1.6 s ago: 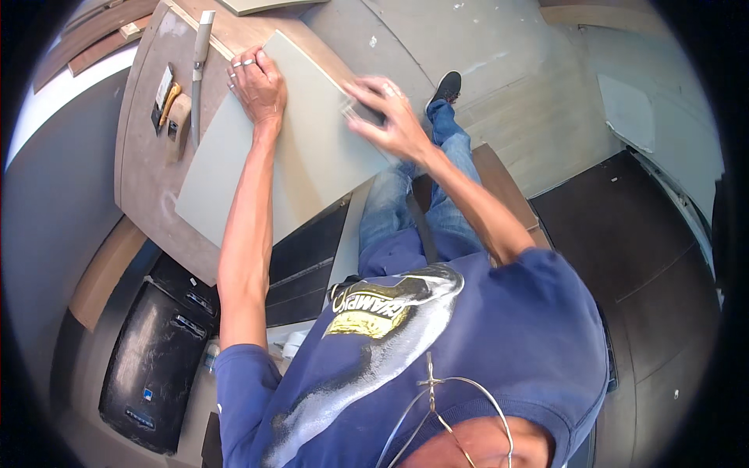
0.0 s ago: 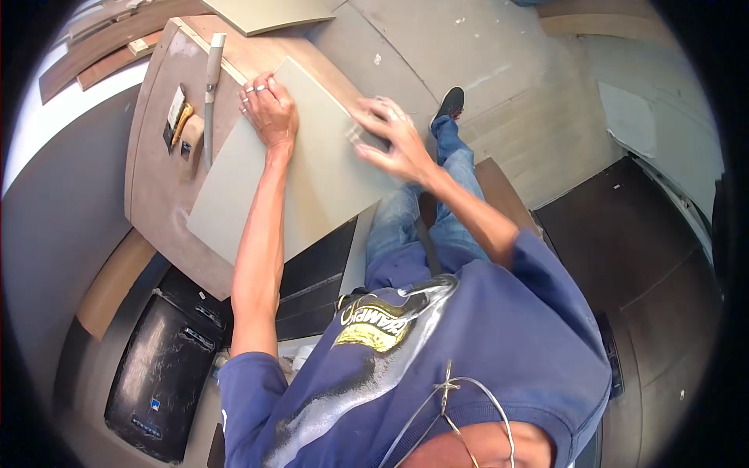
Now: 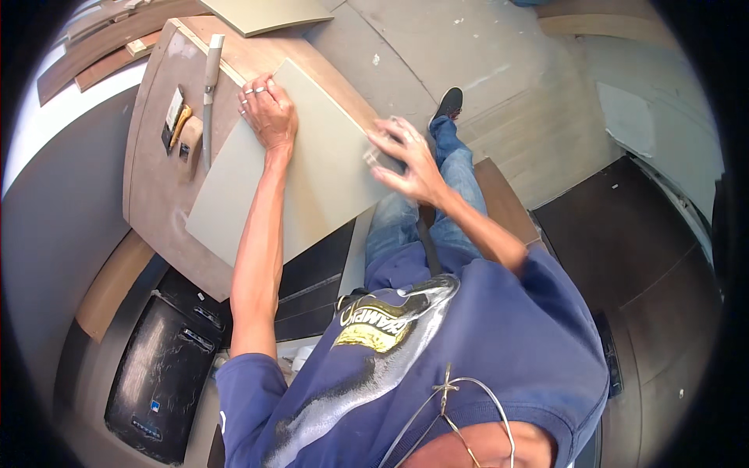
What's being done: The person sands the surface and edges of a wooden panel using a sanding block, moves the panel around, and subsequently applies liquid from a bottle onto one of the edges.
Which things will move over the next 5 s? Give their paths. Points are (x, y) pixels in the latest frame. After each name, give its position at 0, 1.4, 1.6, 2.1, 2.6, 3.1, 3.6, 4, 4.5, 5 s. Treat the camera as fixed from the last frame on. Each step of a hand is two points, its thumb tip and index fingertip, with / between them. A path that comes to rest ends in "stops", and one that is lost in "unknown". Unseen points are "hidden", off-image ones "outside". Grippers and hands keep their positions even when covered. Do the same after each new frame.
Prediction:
dark-faced wooden sanding block: (387, 160) (299, 61) (316, 86) (287, 39) (499, 109) (544, 77) (560, 140) (548, 150) (372, 37) (149, 84)
pale laminated wooden panel: (298, 170) (305, 170) (299, 169) (301, 169) (283, 177) (283, 177) (283, 177) (270, 181) (272, 179) (262, 197)
left hand: (272, 82)/(270, 74) (277, 77)/(274, 67) (273, 78)/(271, 69) (276, 75)/(275, 65) (314, 59)/(305, 43) (342, 103)/(330, 89) (400, 154)/(392, 134) (411, 152)/(396, 137) (421, 150)/(408, 142) (329, 201)/(320, 203)
right hand: (373, 170)/(366, 133) (292, 82)/(285, 47) (314, 104)/(306, 66) (280, 60)/(275, 29) (481, 116)/(485, 82) (530, 68)/(531, 40) (548, 124)/(557, 97) (545, 137)/(558, 107) (341, 39)/(323, 2) (164, 90)/(149, 81)

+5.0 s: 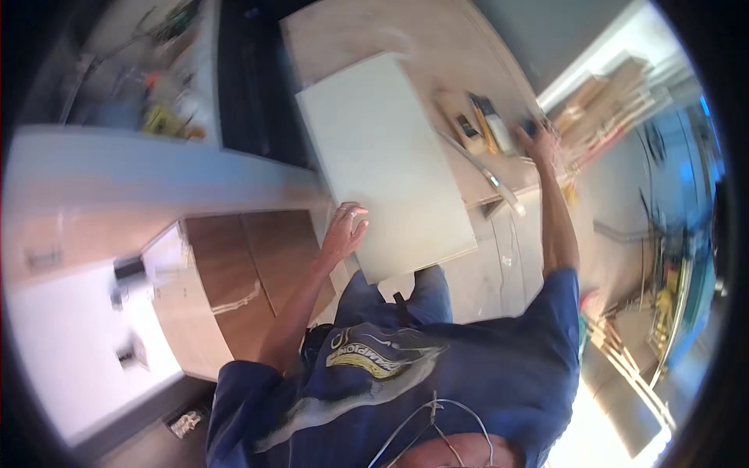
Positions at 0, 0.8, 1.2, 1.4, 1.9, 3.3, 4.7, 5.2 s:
dark-faced wooden sanding block: (528, 130) (528, 148) stops
pale laminated wooden panel: (384, 164) (390, 170) (365, 179) (367, 172) (256, 215) (226, 345) (213, 352) (213, 352)
left hand: (367, 228)/(366, 217) (370, 252)/(367, 253) (320, 267)/(332, 264) (318, 271)/(327, 259) (200, 343)/(208, 322) (167, 350)/(164, 344) (220, 381)/(222, 377) (337, 386)/(334, 381)
right hand: (513, 129)/(529, 117) (453, 198)/(460, 186) (412, 111)/(400, 119) (400, 105)/(388, 114) (363, 97)/(331, 96) (316, 367)/(322, 358) (301, 321)/(302, 317) (505, 228)/(512, 221)

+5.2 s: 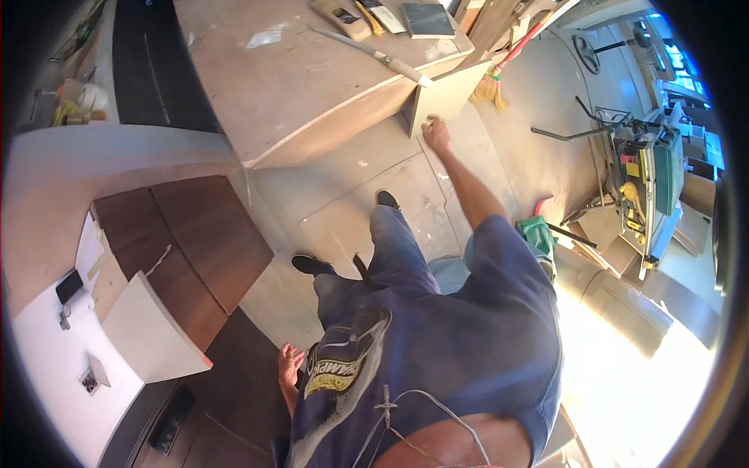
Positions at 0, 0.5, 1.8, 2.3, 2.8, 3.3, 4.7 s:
second pale laminated wooden panel: (447, 97) (430, 107) (254, 426) (109, 342) (137, 329) (149, 334) (163, 313)
left hand: (289, 341)/(287, 338) (277, 355)/(271, 351) (252, 392)/(231, 376) (180, 439)/(187, 423) (150, 378)/(150, 356) (154, 371)/(155, 352) (128, 350)/(127, 352)
right hand: (432, 124)/(439, 117) (455, 108)/(448, 97) outside (389, 187)/(395, 129) (180, 257)/(176, 244) (152, 293)/(153, 277) (168, 320)/(178, 287)

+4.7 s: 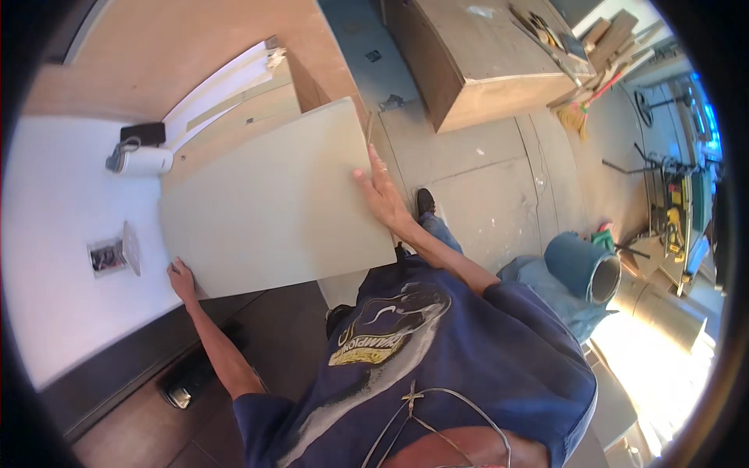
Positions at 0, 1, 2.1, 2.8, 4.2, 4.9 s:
second pale laminated wooden panel: (281, 205) (316, 199) (297, 202) (281, 200) (308, 206) (287, 195)
left hand: (174, 260)/(167, 266) (332, 106)/(324, 96) (321, 113)/(315, 98) (163, 235)/(165, 238) (334, 100)/(328, 95) (315, 89)/(317, 93)
right hand: (352, 174)/(372, 148) (385, 260)/(387, 212) (391, 267)/(391, 227) (389, 250)/(396, 221) (371, 254)/(374, 227) (388, 229)/(381, 204)

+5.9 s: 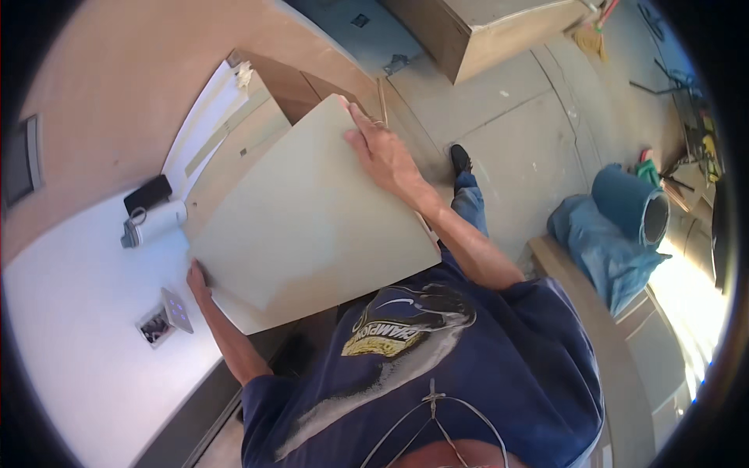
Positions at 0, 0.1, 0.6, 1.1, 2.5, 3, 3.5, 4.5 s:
second pale laminated wooden panel: (307, 222) (312, 225) (307, 219) (295, 219) (315, 214) (297, 222) (294, 210) (288, 217)
left hand: (197, 252)/(203, 254) (195, 253)/(199, 255) (194, 246)/(198, 248) (186, 244)/(191, 246) (329, 86)/(308, 89) (311, 99)/(300, 100) (320, 86)/(309, 89) (380, 55)/(360, 42)
right hand: (359, 132)/(363, 103) (357, 137)/(362, 111) (366, 135)/(370, 111) (395, 200)/(393, 173) (422, 245)/(416, 209) (415, 256)/(409, 215) (422, 249)/(416, 204) outside

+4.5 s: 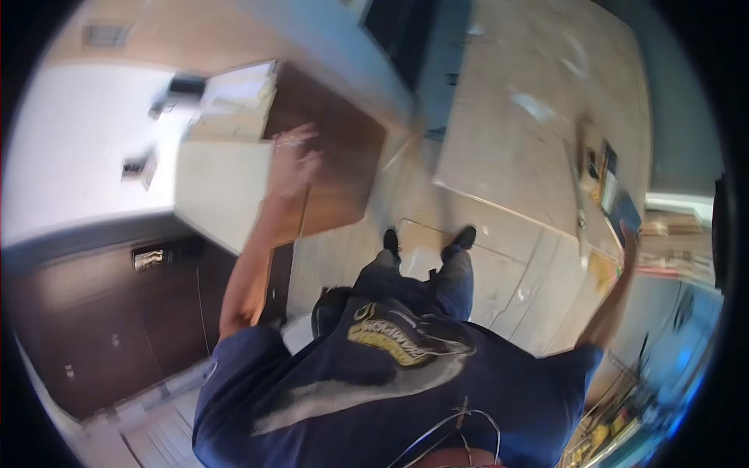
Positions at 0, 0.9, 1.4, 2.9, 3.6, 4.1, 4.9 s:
dark-faced wooden sanding block: (625, 215) (362, 221) (292, 252) (281, 158) (282, 162) (288, 137) (276, 197)
second pale laminated wooden panel: (228, 187) (228, 187) (240, 194) stops
left hand: (315, 158)/(313, 139) (289, 209)/(314, 184) (266, 129)/(268, 137) (265, 134)/(269, 146) (265, 134)/(269, 146) (267, 133)/(272, 145) (267, 128)/(268, 139)
right hand: (622, 219)/(624, 214) (282, 276)/(329, 210) (280, 253)/(302, 226) (266, 167)/(292, 140) (266, 163)/(292, 142) (270, 150)/(294, 128) (261, 197)/(282, 172)

